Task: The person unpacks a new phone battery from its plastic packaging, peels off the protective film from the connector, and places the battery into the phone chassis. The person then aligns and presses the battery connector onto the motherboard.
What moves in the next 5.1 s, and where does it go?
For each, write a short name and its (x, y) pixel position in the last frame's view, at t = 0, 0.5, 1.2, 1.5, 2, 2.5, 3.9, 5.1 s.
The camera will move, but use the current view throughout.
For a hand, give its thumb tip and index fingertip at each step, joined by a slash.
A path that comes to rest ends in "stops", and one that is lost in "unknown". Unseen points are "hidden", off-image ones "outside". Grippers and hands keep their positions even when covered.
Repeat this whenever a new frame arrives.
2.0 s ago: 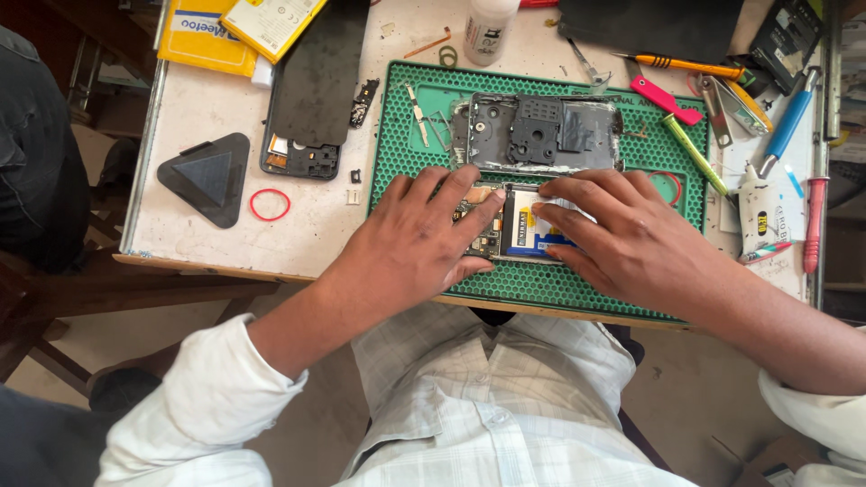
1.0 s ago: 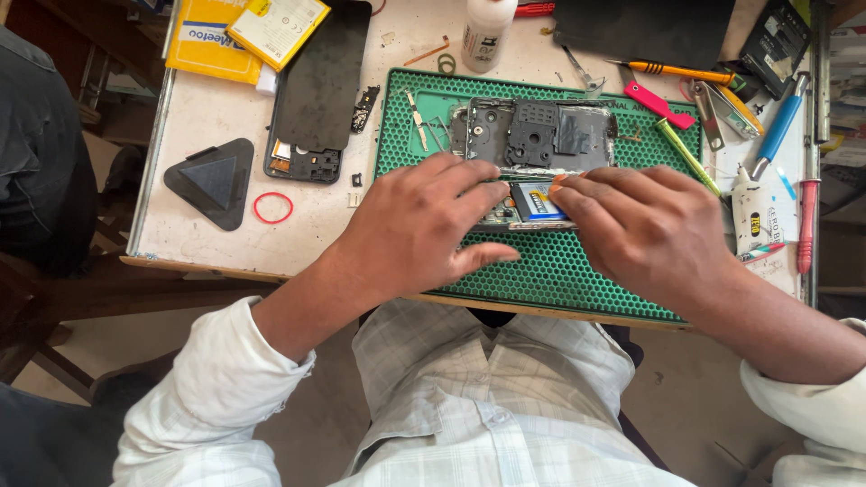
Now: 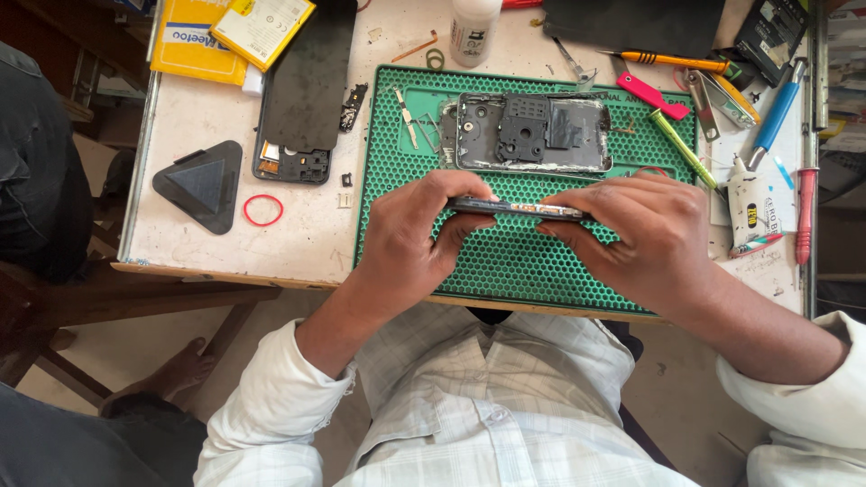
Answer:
left hand: (484, 212)/(483, 187) (487, 213)/(470, 190) stops
right hand: (545, 228)/(553, 205) (543, 229)/(571, 201) (551, 225)/(561, 211) stops

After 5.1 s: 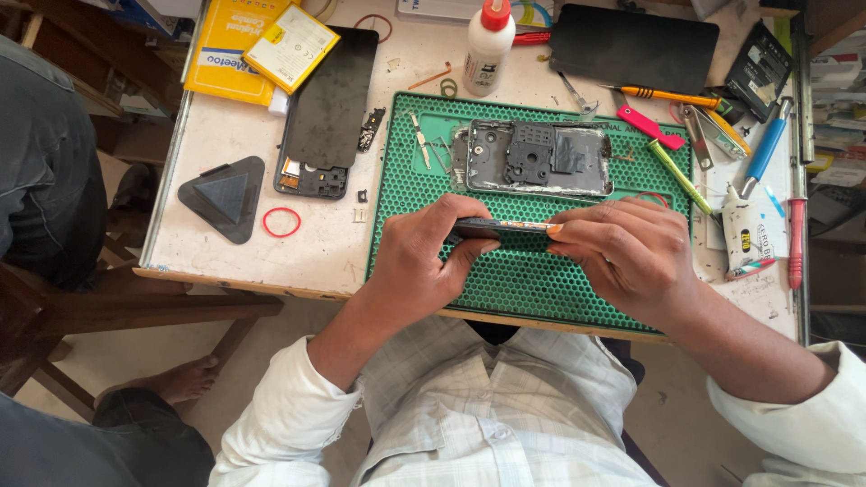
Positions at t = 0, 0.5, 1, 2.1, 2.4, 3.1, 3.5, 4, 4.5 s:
open phone chassis with battery: (525, 229) (525, 229) (526, 229) (541, 257) (540, 258) (536, 260) (532, 253) (527, 245) (526, 240)
left hand: (498, 239)/(480, 213) (497, 237)/(479, 214) (498, 241)/(480, 216) (501, 270)/(485, 236) (501, 273)/(481, 246) (492, 283)/(494, 255) (497, 259)/(493, 240) (502, 255)/(495, 229) (505, 252)/(493, 229)
right hand: (556, 247)/(564, 230) (550, 247)/(562, 230) (548, 247)/(569, 232) (559, 292)/(566, 300) (564, 298)/(572, 303) (568, 301)/(571, 294) (558, 270)/(574, 259) (550, 258)/(560, 247) (547, 257)/(561, 241)

